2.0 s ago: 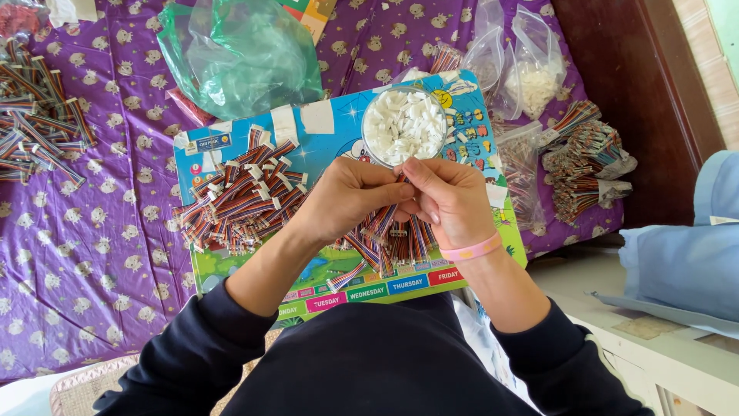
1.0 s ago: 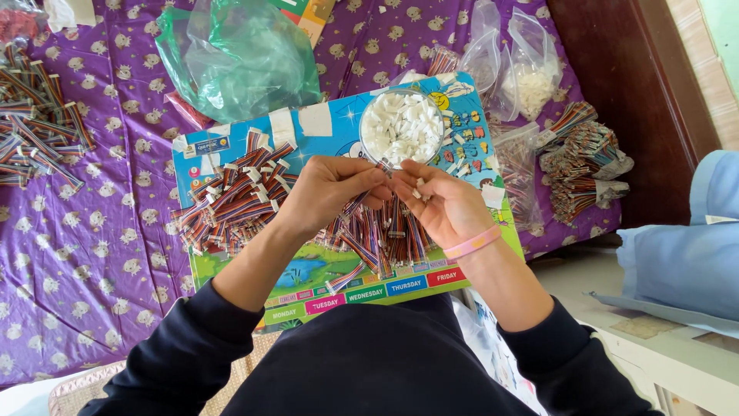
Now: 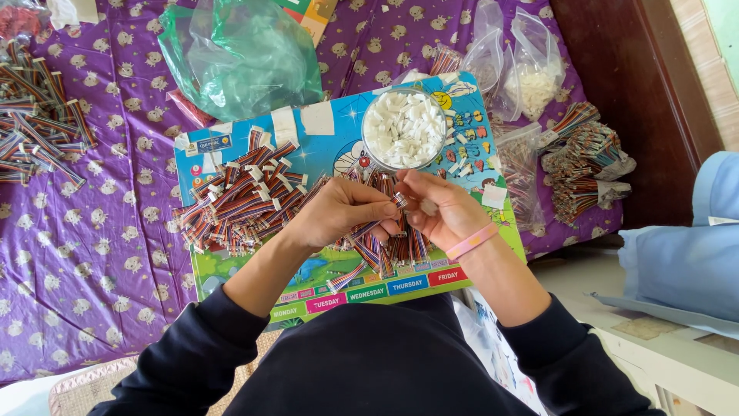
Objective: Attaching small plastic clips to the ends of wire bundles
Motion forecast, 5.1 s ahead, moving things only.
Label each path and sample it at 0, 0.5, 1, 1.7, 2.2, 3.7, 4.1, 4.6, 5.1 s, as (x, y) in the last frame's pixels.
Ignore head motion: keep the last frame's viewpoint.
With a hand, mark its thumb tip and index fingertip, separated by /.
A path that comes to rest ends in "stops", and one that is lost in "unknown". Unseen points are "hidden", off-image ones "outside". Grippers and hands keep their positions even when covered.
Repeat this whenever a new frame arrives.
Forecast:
multicolored wire bundle: (369, 224) (365, 209) (353, 209) (352, 207) (351, 206) (363, 206) (368, 204) (368, 217) (374, 212)
small white plastic clip: hidden hidden (405, 194) (405, 195) (406, 196) (404, 181) stops
left hand: (398, 209)/(404, 211) (398, 197)/(405, 198) (395, 206)/(397, 207) (395, 204)/(395, 204) (393, 208)/(393, 211) (395, 191)/(402, 199) (397, 187)/(406, 197) (404, 206)/(409, 208) (407, 201)/(414, 201)
right hand: (412, 179)/(401, 172) (405, 197)/(395, 186) (417, 196)/(406, 185) (417, 196)/(405, 185) (418, 198)/(406, 185) (415, 182)/(407, 181) (417, 178)/(409, 174) (416, 189)/(403, 165) (411, 187)/(397, 161)

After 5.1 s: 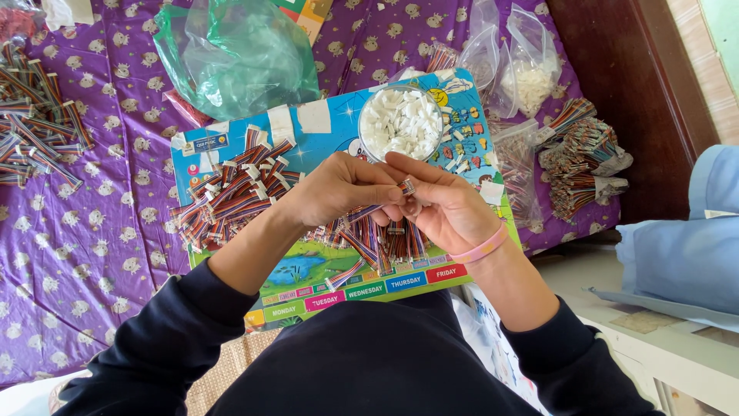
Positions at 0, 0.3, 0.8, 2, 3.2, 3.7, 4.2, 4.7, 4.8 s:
multicolored wire bundle: (369, 209) (369, 210) (367, 195) (346, 199) (345, 199) (342, 201) (346, 201) (370, 198) (370, 197)
small white plastic clip: (401, 178) (401, 180) hidden (402, 187) (401, 188) (397, 190) (401, 194) (397, 187) (398, 186)
left hand: (403, 197)/(410, 198) (402, 200)/(408, 201) (400, 183)/(406, 185) (392, 197)/(394, 199) (389, 200)/(389, 199) (385, 200)/(387, 200) (386, 199)/(387, 204) (386, 191)/(388, 206) (385, 185)/(386, 203)
right hand: (407, 184)/(392, 159) (409, 172)/(399, 166) (414, 174)/(407, 157) (413, 189)/(402, 172) (409, 191)/(400, 166) (405, 193)/(398, 186) (404, 198)/(402, 191) (397, 196)/(397, 190) (396, 196)/(394, 189)

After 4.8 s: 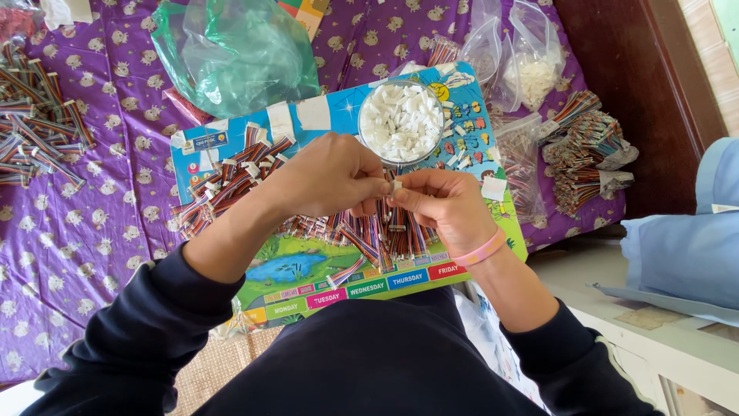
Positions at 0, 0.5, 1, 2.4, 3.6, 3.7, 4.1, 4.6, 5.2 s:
small white plastic clip: (396, 185) (400, 177) (399, 177) (392, 183) (384, 192) (383, 192) (379, 196) (381, 193) hidden
left hand: (382, 185)/(383, 203) (385, 180)/(389, 197) (378, 180)/(383, 197) (372, 181)/(381, 199) (371, 192)/(365, 203) (369, 193)/(363, 203) (363, 196)/(363, 214) (364, 195)/(359, 204) (264, 195)/(267, 190)
right hand: (395, 195)/(393, 188) (399, 186)/(400, 182) (395, 183)/(395, 177) (394, 191)/(390, 186) (382, 198)/(381, 194) (383, 198)/(380, 194) (381, 203)/(378, 198) (381, 201)/(377, 196) (350, 252)/(366, 242)

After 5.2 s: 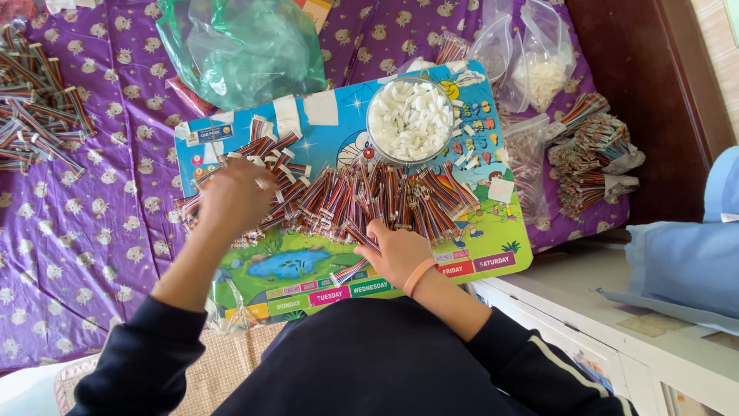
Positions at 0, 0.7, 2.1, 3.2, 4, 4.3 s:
multicolored wire bundle: (350, 270) (370, 205) (371, 203) (356, 230) (340, 214) (340, 214)
small white plastic clip: hidden hidden hidden (391, 211) (401, 195) (399, 197)
left hand: (271, 189)/(273, 184) (383, 186)/(380, 191) (395, 182)/(401, 185) (385, 224)/(395, 224) (387, 208)/(390, 211) (386, 209)/(388, 213)
right hand: (356, 249)/(372, 240) (371, 226)/(364, 233) (406, 162)/(396, 163) (396, 214)/(386, 209) (409, 197)/(393, 184) (410, 199)/(394, 185)

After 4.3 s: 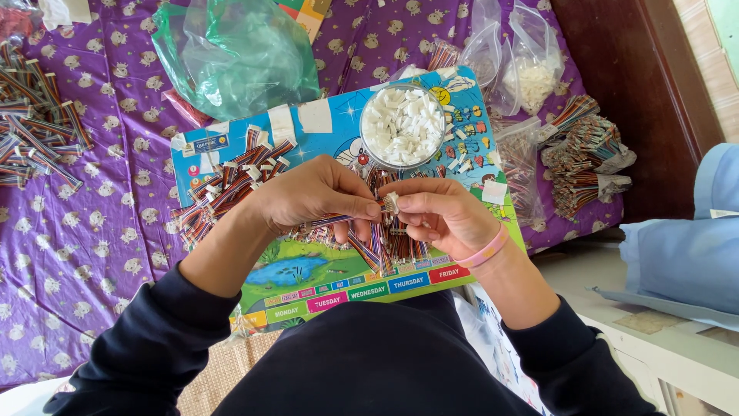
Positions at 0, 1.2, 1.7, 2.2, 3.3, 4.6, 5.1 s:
multicolored wire bundle: (331, 221) (332, 221) (348, 220) (352, 209) hidden hidden hidden
left hand: (378, 215)/(380, 218) (378, 220)/(380, 221) (380, 209)/(382, 217) (368, 198)/(375, 211) (299, 202)/(294, 202) (372, 178)/(395, 179) (388, 190)/(391, 210)
right hand: (402, 204)/(386, 191) (399, 209)/(390, 199) (390, 205)/(386, 198) (387, 201)/(384, 191) (397, 193)/(389, 195) (379, 210)/(382, 232) (376, 205)/(373, 224)

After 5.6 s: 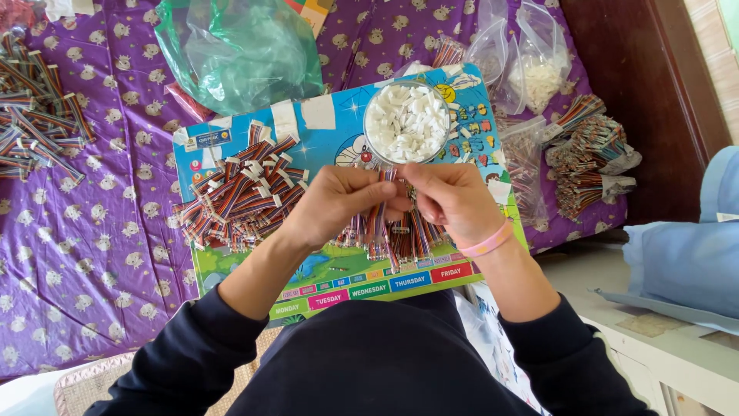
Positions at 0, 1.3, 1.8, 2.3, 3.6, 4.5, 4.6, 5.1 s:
multicolored wire bundle: (381, 206) (364, 215) (356, 230) (332, 231) (334, 227) (338, 234) (337, 234) (343, 230)
left hand: (393, 183)/(398, 206) (383, 199)/(388, 202) (389, 219)/(399, 217) (383, 228)/(385, 228) (384, 222)/(387, 224) (385, 229)/(390, 232) (384, 229)/(388, 232) (384, 219)/(389, 232)
right hand: (407, 170)/(403, 194) (396, 191)/(386, 178) (400, 214)/(387, 201) (407, 216)/(397, 206) (405, 221)/(395, 208) (399, 221)/(392, 214) (398, 220)/(392, 213) (388, 216)/(387, 208)

